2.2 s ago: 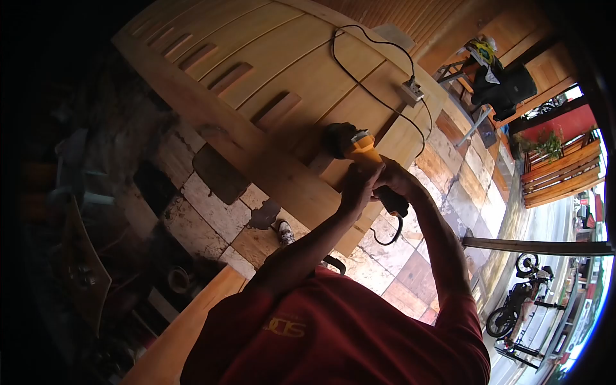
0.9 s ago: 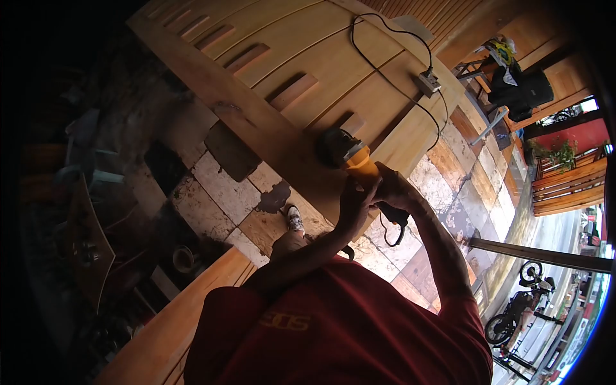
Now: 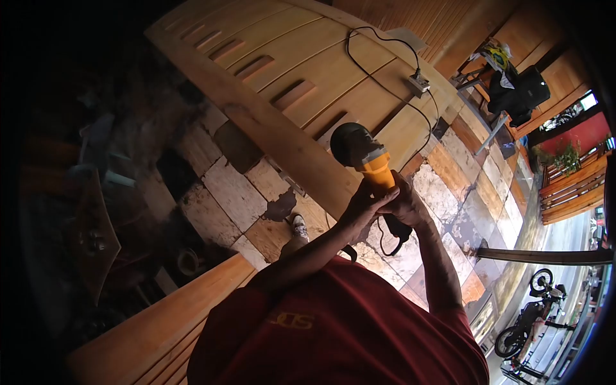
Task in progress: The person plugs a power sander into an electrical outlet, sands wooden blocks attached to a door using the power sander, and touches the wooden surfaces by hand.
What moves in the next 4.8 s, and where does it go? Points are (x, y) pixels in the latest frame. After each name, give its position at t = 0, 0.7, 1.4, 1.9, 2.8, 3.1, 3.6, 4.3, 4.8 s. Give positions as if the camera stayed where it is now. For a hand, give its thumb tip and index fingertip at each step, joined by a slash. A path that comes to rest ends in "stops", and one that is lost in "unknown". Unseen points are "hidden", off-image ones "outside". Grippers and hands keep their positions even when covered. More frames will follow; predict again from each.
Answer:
yellow and black corded power sander: (376, 168) (331, 155) (293, 109) (296, 103) (306, 94) (297, 104) (297, 106) (324, 80) (327, 84)
left hand: (393, 190)/(385, 179) (353, 169)/(349, 162) (304, 112)/(310, 118) (307, 102)/(311, 108) (316, 93)/(322, 101) (309, 105)/(313, 111) (312, 107)/(315, 113) (338, 83)/(340, 91) (342, 87)/(343, 96)
right hand: (373, 209)/(380, 180) (336, 194)/(342, 164) (294, 134)/(304, 116) (297, 128)/(306, 111) (304, 118)/(311, 105) (296, 129)/(305, 112) (299, 131)/(307, 112) (323, 98)/(327, 88) (325, 104)/(329, 92)

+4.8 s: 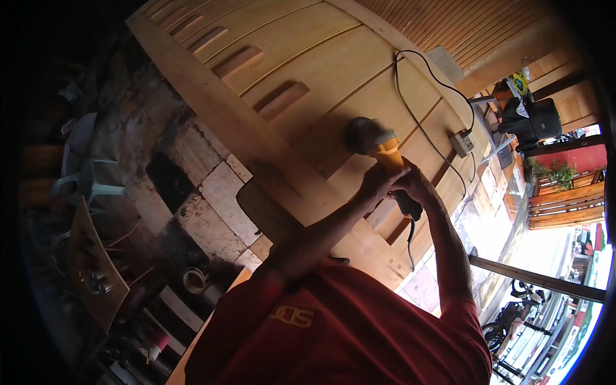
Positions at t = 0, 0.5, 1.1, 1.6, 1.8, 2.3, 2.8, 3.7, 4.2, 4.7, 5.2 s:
yellow and black corded power sander: (387, 153) (359, 167) (357, 173) (386, 151) (373, 164) (348, 185) (373, 160) (353, 177) (372, 190) (392, 230) (363, 180)
left hand: (408, 169)/(399, 166) (380, 179)/(374, 177) (378, 187)/(372, 182) (405, 166)/(397, 165) (394, 177)/(387, 175) (371, 200)/(367, 197) (392, 174)/(386, 170) (375, 192)/(370, 187) (390, 214)/(381, 198) (405, 258)/(397, 238) (384, 203)/(374, 190)
right hand: (387, 186)/(387, 163) (360, 201)/(364, 178) (361, 210)/(367, 186) (383, 184)/(384, 162) (372, 198)/(374, 173) (354, 222)/(359, 194) (372, 194)/(376, 172) (357, 215)/(362, 187) (360, 228)/(372, 197) (376, 262)/(388, 236) (356, 223)/(365, 189)

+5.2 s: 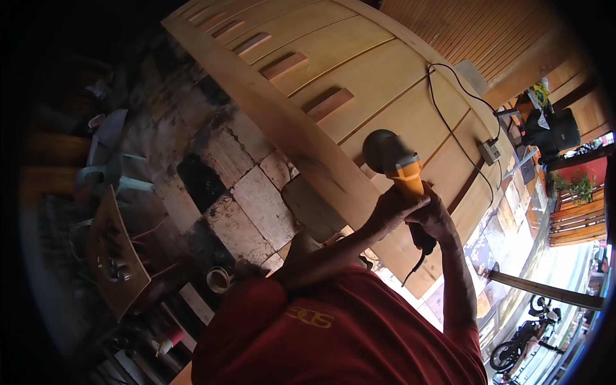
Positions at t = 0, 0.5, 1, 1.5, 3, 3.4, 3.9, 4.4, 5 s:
yellow and black corded power sander: (407, 178) (331, 123) (338, 112) (338, 122) (364, 93) (370, 101) (364, 112) (339, 128) (368, 92)
left hand: (426, 198)/(415, 189) (347, 131)/(348, 131) (352, 114)/(355, 118) (354, 130)/(353, 132) (378, 99)/(380, 105) (384, 107)/(384, 112) (381, 122)/(380, 125) (357, 136)/(351, 137) (383, 99)/(384, 106)
right hand: (400, 217)/(408, 187) (331, 155)/(339, 133) (336, 141)/(346, 126) (335, 151)/(346, 130) (359, 114)/(363, 103) (368, 125)/(370, 114) (360, 137)/(365, 122) (339, 154)/(346, 131) (364, 114)/(368, 104)

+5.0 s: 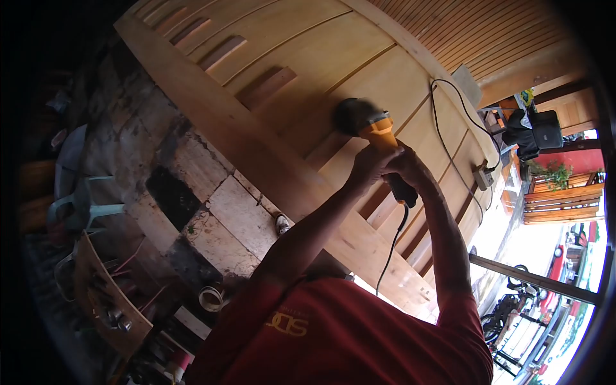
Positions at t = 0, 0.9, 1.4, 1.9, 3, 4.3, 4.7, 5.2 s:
yellow and black corded power sander: (380, 134) (369, 154) (351, 168) (386, 150) (365, 169) (445, 256) (471, 318) outside
left hand: (399, 149)/(395, 148) (391, 168)/(384, 166) (372, 183)/(364, 175) (405, 168)/(398, 167) (384, 184)/(376, 176) (373, 239)/(377, 227) (365, 314)/(370, 310) (393, 330)/(407, 306)
right hand: (378, 166)/(378, 148) (369, 188)/(370, 165) (355, 204)/(360, 176) (382, 184)/(382, 166) (364, 204)/(372, 177) (427, 273)/(427, 257) (452, 329)/(457, 312) outside/(439, 375)

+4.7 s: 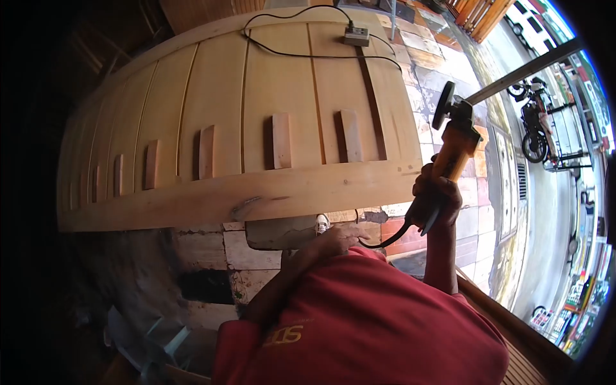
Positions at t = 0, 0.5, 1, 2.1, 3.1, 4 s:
yellow and black corded power sander: (454, 150) (517, 241) (518, 241) (245, 148) (230, 139) (234, 138)
left hand: (361, 239)/(366, 232) (418, 228)/(412, 196) (480, 165)/(490, 120) (158, 216)/(156, 209) (122, 191)/(114, 187) (120, 187)/(113, 181)
right hand: (442, 180)/(434, 158) (504, 253)/(504, 233) (502, 254)/(502, 234) (244, 176)/(243, 161) (223, 168)/(229, 151) (225, 165)/(235, 149)

